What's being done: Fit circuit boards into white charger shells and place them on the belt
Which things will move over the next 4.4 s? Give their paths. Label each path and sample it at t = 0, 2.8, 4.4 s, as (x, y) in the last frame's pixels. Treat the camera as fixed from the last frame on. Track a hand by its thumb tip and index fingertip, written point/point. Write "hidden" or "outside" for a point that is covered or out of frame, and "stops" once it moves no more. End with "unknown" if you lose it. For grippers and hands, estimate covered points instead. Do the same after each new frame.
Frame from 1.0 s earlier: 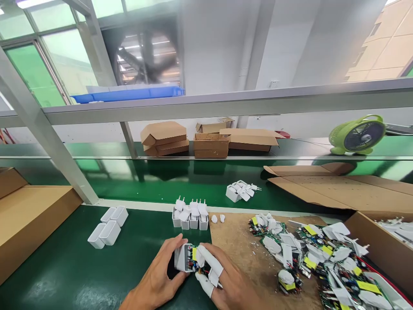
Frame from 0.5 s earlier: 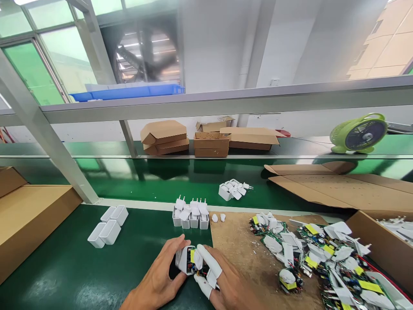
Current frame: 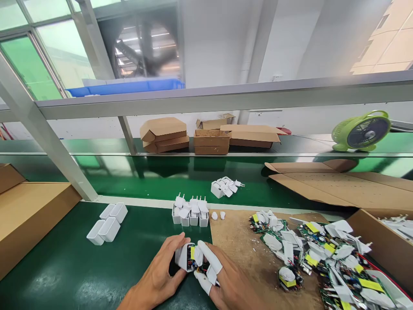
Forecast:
white charger shell: (182, 257) (195, 260) (195, 255)
circuit board with white plug cap: (196, 257) (191, 265) (197, 249)
left hand: (182, 264)/(184, 235) (190, 275)/(196, 263) (176, 229)/(181, 230)
right hand: (216, 278)/(199, 246) (207, 281)/(193, 269) (208, 271)/(193, 260)

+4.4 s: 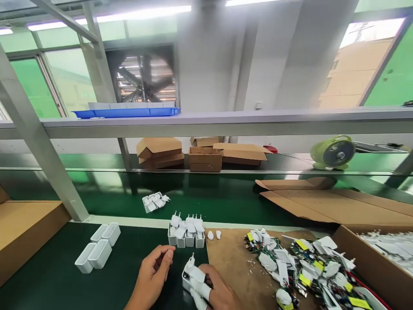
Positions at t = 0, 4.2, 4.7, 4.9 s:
white charger shell: (99, 254) (99, 245) (116, 243) (150, 262)
left hand: (171, 249)/(175, 251) (100, 258)/(105, 239) (116, 254)/(116, 250) (151, 269)/(148, 268)

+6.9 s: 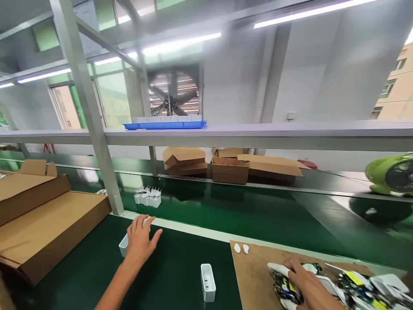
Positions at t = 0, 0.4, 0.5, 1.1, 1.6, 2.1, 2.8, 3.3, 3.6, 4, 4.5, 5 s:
circuit board with white plug cap: (284, 287) (283, 289) (283, 290) (274, 306) outside outside outside outside outside outside (205, 308) (242, 305)
circuit board with white plug cap: hidden hidden hidden (286, 305) outside outside outside outside (302, 308) (296, 301) (282, 308) (282, 308)
left hand: (156, 229)/(154, 220) (140, 233)/(138, 232) (144, 235)/(139, 229) outside/(272, 282) outside/(279, 285) outside/(282, 301) outside outside (245, 304)/outside outside (204, 282)/(214, 288) (211, 270)/(209, 257)

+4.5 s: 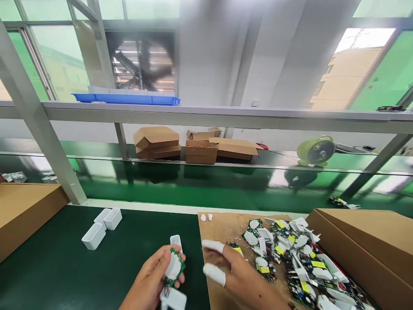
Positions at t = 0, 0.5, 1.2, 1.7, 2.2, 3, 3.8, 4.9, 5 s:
white charger shell: (176, 243) (176, 243) (171, 246) (173, 241) (176, 245) (176, 246) (179, 247) stops
circuit board with white plug cap: (173, 267) (205, 257) (197, 262) (190, 239) (188, 247) (188, 246) (177, 244) (186, 241) (185, 240)
left hand: (171, 247)/(182, 250) (180, 236)/(179, 225) (171, 261)/(172, 227) (174, 255)/(170, 222) (175, 253)/(177, 227) (175, 255)/(177, 227) (177, 252)/(178, 234) (173, 226)/(172, 233) (171, 229)/(172, 230)
right hand: (205, 266)/(201, 244) (202, 265)/(198, 246) (210, 276)/(195, 257) (196, 253)/(193, 228) (204, 274)/(190, 233) (200, 268)/(189, 229) (195, 262)/(181, 251) (196, 256)/(183, 246) (195, 254)/(183, 243)

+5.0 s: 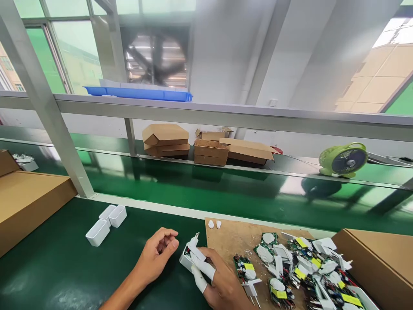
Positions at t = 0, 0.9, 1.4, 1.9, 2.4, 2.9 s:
white charger shell: (188, 259) (188, 259) (192, 260) (188, 260) (193, 259) (196, 263)
left hand: (177, 237)/(178, 236) (185, 252)/(186, 248) (191, 257)/(201, 249) (162, 233)/(165, 222) (193, 275)/(187, 237) (200, 282)/(188, 240)
right hand: (202, 268)/(189, 254) (203, 280)/(188, 260) (208, 289)/(191, 270) (208, 285)/(187, 262) (197, 267)/(192, 251) (202, 256)/(195, 257)

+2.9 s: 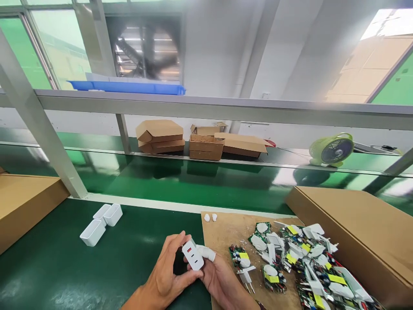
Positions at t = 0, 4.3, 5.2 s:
white charger shell: (192, 256) (185, 232) (216, 229)
circuit board with white plug cap: hidden (188, 226) (218, 224)
left hand: (197, 273)/(184, 234) (231, 264)/(232, 252) (215, 241)/(211, 218)
right hand: (199, 248)/(191, 250) outside (193, 266)/(195, 259)

